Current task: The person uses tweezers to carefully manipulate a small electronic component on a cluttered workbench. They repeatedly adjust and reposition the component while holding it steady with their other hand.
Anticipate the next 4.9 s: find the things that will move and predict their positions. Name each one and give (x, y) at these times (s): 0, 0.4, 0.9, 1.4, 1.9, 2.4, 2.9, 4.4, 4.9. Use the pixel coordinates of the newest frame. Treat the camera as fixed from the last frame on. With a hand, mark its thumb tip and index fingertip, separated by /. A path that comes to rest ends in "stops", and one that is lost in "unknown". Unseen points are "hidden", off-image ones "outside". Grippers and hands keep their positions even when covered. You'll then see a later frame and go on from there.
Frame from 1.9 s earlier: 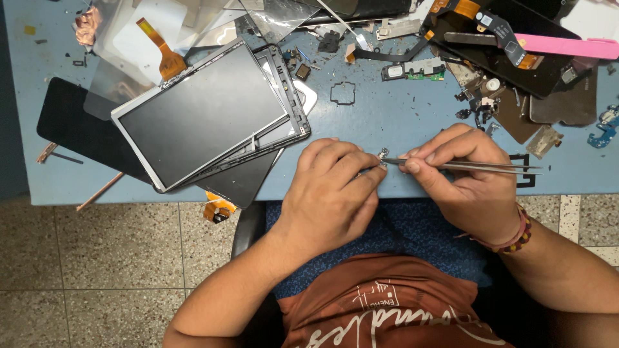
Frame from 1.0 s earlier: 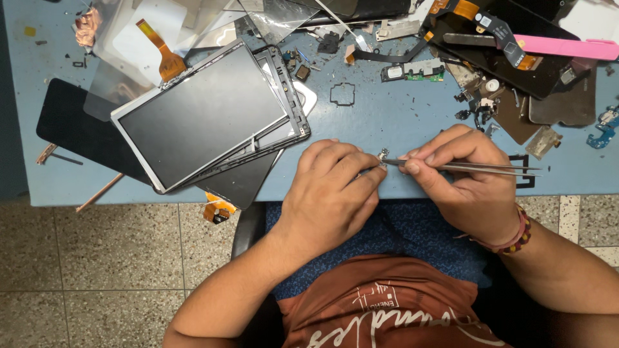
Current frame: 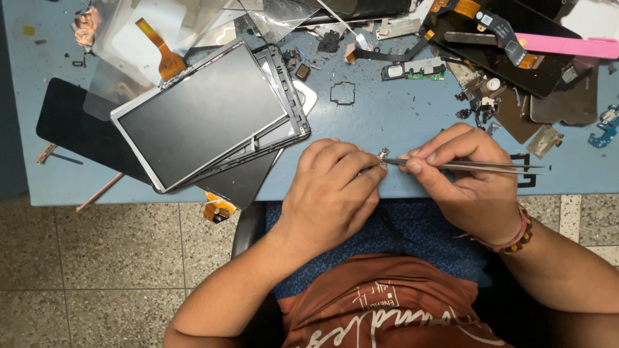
metal tweezers: (463, 165) (463, 164) (463, 164) (488, 151) (466, 161) (459, 172) (464, 202) (445, 209) (442, 215)
left hand: (374, 190)/(381, 169) (374, 187)/(381, 169) (374, 187)/(381, 169) (374, 189)/(382, 171) (373, 184)/(384, 164) (367, 185)/(383, 165) (375, 186)/(384, 167) (375, 182)/(383, 160) (376, 179)/(379, 141)

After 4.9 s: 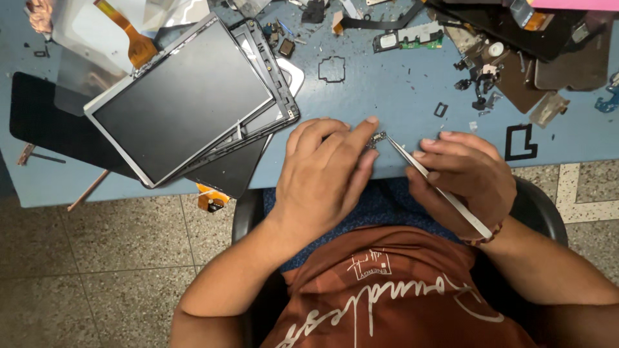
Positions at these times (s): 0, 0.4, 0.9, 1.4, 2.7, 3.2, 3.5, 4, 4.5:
metal tweezers: (440, 189) (437, 188) (431, 188) (427, 190) (428, 185) stops
left hand: (372, 157)/(373, 119) (373, 156)/(368, 109) (373, 155)/(370, 111) (373, 157)/(374, 118) (375, 157)/(378, 125) (375, 156)/(379, 126) stops
right hand: (409, 167)/(431, 180) (406, 170)/(431, 180) (403, 173)/(421, 179) (401, 173)/(417, 183) (401, 169)/(419, 176) (400, 172)/(418, 176) (400, 174)/(416, 177) (399, 173)/(420, 177) (397, 173)/(420, 174)

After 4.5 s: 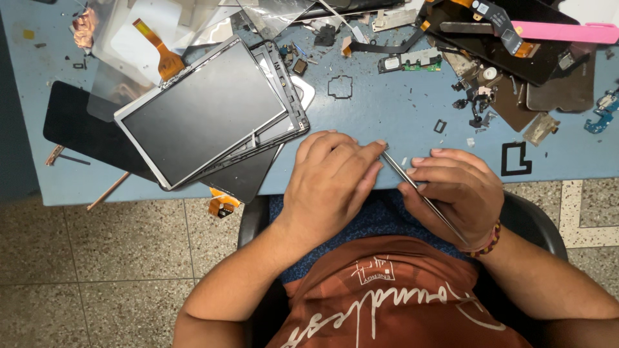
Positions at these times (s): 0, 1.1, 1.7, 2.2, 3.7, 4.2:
right hand: (400, 187)/(422, 187) (401, 184)/(416, 191) (400, 186)/(418, 190) (399, 186)/(420, 191) (402, 182)/(412, 191) (397, 178)/(403, 184)

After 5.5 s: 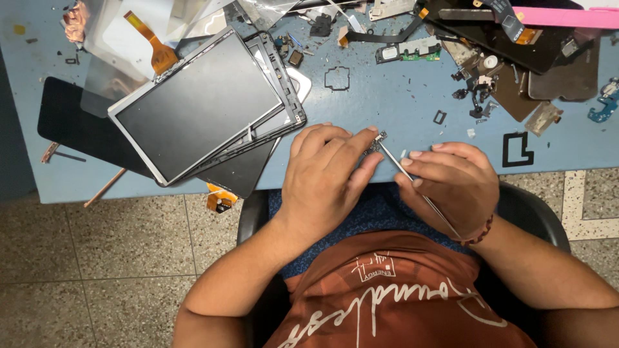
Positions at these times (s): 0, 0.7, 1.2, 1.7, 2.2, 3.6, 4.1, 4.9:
right hand: (397, 175)/(408, 185) (397, 174)/(411, 186) (396, 176)/(410, 185) (394, 177)/(408, 188) (393, 175)/(402, 181) (394, 173)/(400, 174) (394, 175)/(409, 187) (393, 174)/(405, 184)

